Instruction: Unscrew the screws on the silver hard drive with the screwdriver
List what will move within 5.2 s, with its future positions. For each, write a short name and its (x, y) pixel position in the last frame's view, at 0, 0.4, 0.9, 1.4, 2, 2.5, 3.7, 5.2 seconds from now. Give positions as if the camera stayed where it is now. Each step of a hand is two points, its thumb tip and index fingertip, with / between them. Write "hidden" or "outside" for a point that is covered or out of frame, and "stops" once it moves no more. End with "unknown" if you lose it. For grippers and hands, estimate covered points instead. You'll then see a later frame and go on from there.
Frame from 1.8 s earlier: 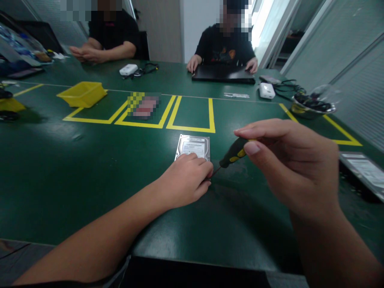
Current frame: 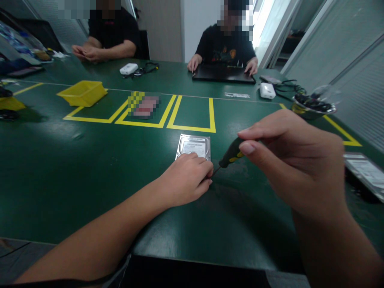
right hand: (243, 147)/(240, 140) (244, 145)/(240, 139) (242, 146)/(241, 140) (244, 146)/(241, 139) (243, 146)/(241, 139) (235, 154)/(242, 139) (235, 160)/(244, 138) (240, 168)/(238, 129)

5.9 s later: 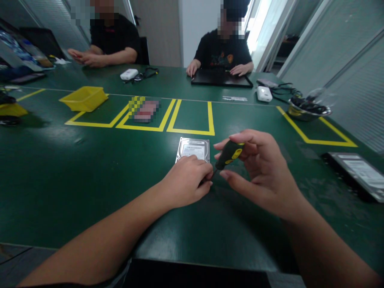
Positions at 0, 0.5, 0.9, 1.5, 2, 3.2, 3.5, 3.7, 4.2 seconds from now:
black and yellow screwdriver: (226, 158) (227, 157) (229, 158) (228, 157) (228, 158) (267, 149) (268, 151) (266, 153) (245, 178)
left hand: (210, 181)/(205, 181) (210, 182)/(206, 181) (210, 183)/(207, 181) (209, 183)/(206, 181) (210, 182)/(207, 181) (209, 183)/(209, 178) (209, 177)/(208, 175) (200, 158)/(199, 160) (176, 151)/(179, 145)
right hand: (226, 177)/(231, 140) (226, 172)/(233, 145) (227, 163)/(236, 145) (234, 165)/(231, 133) (228, 162)/(226, 136) (282, 129)/(291, 114) (282, 132)/(290, 116) (280, 133)/(285, 120) (235, 148)/(230, 144)

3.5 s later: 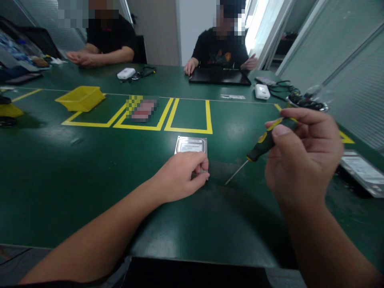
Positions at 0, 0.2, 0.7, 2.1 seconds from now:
black and yellow screwdriver: (262, 146) (260, 148) (241, 175) (237, 192)
left hand: (206, 175)/(205, 173) (196, 155)/(195, 157) (172, 149)/(176, 143) (179, 158)/(183, 145)
right hand: (275, 128)/(283, 111) (273, 129)/(278, 115) (231, 145)/(226, 141) (225, 156)/(216, 156)

